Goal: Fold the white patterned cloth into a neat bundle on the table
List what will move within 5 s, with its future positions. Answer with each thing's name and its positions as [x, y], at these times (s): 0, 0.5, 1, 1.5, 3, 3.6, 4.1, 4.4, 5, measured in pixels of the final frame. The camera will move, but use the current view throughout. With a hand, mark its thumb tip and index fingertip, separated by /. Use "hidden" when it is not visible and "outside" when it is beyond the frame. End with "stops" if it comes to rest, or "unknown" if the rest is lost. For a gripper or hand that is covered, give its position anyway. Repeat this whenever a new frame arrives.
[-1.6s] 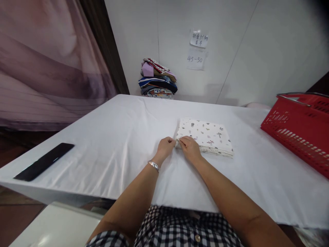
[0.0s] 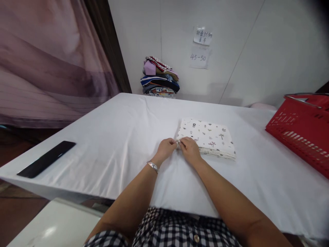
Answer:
left hand: [176, 145]/[177, 146] [175, 145]/[176, 146] [177, 143]/[174, 147] [175, 143]/[175, 140] [194, 146]/[196, 145] [194, 145]/[195, 146] stops
right hand: [180, 143]/[178, 144] [179, 145]/[178, 144] [180, 147]/[176, 145] [221, 157]/[217, 152] [225, 153]/[220, 150] stops

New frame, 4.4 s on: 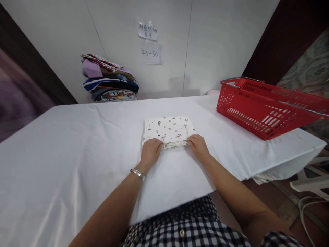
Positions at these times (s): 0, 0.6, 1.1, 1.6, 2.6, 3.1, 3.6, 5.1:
white patterned cloth: [169, 132] [169, 132] [168, 132] [168, 133] [177, 134] [179, 131] stops
left hand: [162, 144]/[164, 145] [161, 145]/[163, 146] [161, 145]/[162, 148] [152, 143]/[150, 149] [162, 151]/[162, 150] [150, 136]/[148, 129] [148, 132]/[152, 129] [162, 127]/[154, 124]
right hand: [189, 141]/[185, 142] [189, 143]/[185, 142] [178, 148]/[175, 141] [189, 138]/[186, 138] [171, 143]/[168, 137] [167, 160]/[164, 148] [167, 162]/[163, 148] [166, 163]/[162, 149]

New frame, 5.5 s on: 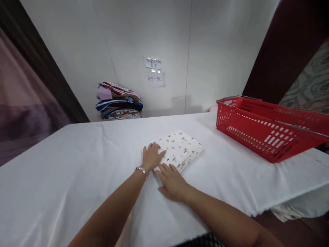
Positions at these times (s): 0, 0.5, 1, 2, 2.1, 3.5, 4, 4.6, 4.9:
white patterned cloth: [177, 150] [174, 153] [173, 157] [174, 155] [173, 158] [170, 160] [167, 161] [165, 158] [168, 165]
left hand: [165, 151]/[159, 144] [165, 152]/[160, 145] [165, 152]/[159, 145] [163, 152]/[160, 144] [160, 153]/[158, 145] [160, 178]/[169, 165] [145, 179]/[156, 165] [127, 155]/[121, 133] [136, 146]/[133, 140]
right hand: [158, 190]/[156, 171] [163, 166]/[160, 156] [173, 139]/[175, 133] [194, 152]/[197, 146] [195, 157]/[198, 150] [201, 151]/[198, 150] [199, 165]/[194, 152] [204, 142]/[204, 138] [188, 137]/[189, 138]

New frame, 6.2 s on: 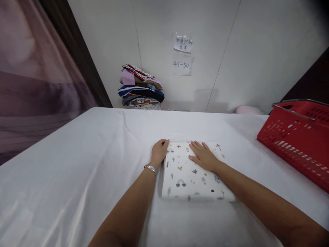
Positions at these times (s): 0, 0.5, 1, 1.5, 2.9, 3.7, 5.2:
right hand: [191, 158]/[188, 145] [172, 146]/[171, 144] [170, 146]/[168, 145] [171, 144]/[170, 145] [171, 142]/[170, 144] [202, 143]/[202, 146] [203, 150]/[202, 141]

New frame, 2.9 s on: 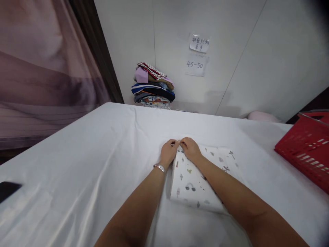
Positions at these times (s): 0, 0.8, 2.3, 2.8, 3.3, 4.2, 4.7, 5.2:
white patterned cloth: [204, 175] [205, 175] [204, 175] [204, 172] [201, 160] [200, 163] [199, 165] [201, 171]
left hand: [179, 141]/[179, 143] [177, 143]/[178, 140] [177, 142]/[177, 140] [181, 143]/[176, 132] [172, 144]/[172, 141] [181, 188]/[178, 173] [179, 188]/[169, 170] [178, 190]/[177, 177]
right hand: [181, 143]/[180, 145] [214, 147]/[212, 150] [214, 154]/[212, 145] [217, 157]/[216, 148] [213, 134]/[208, 126] [236, 192]/[221, 180] [227, 196]/[220, 183] [210, 195]/[204, 187]

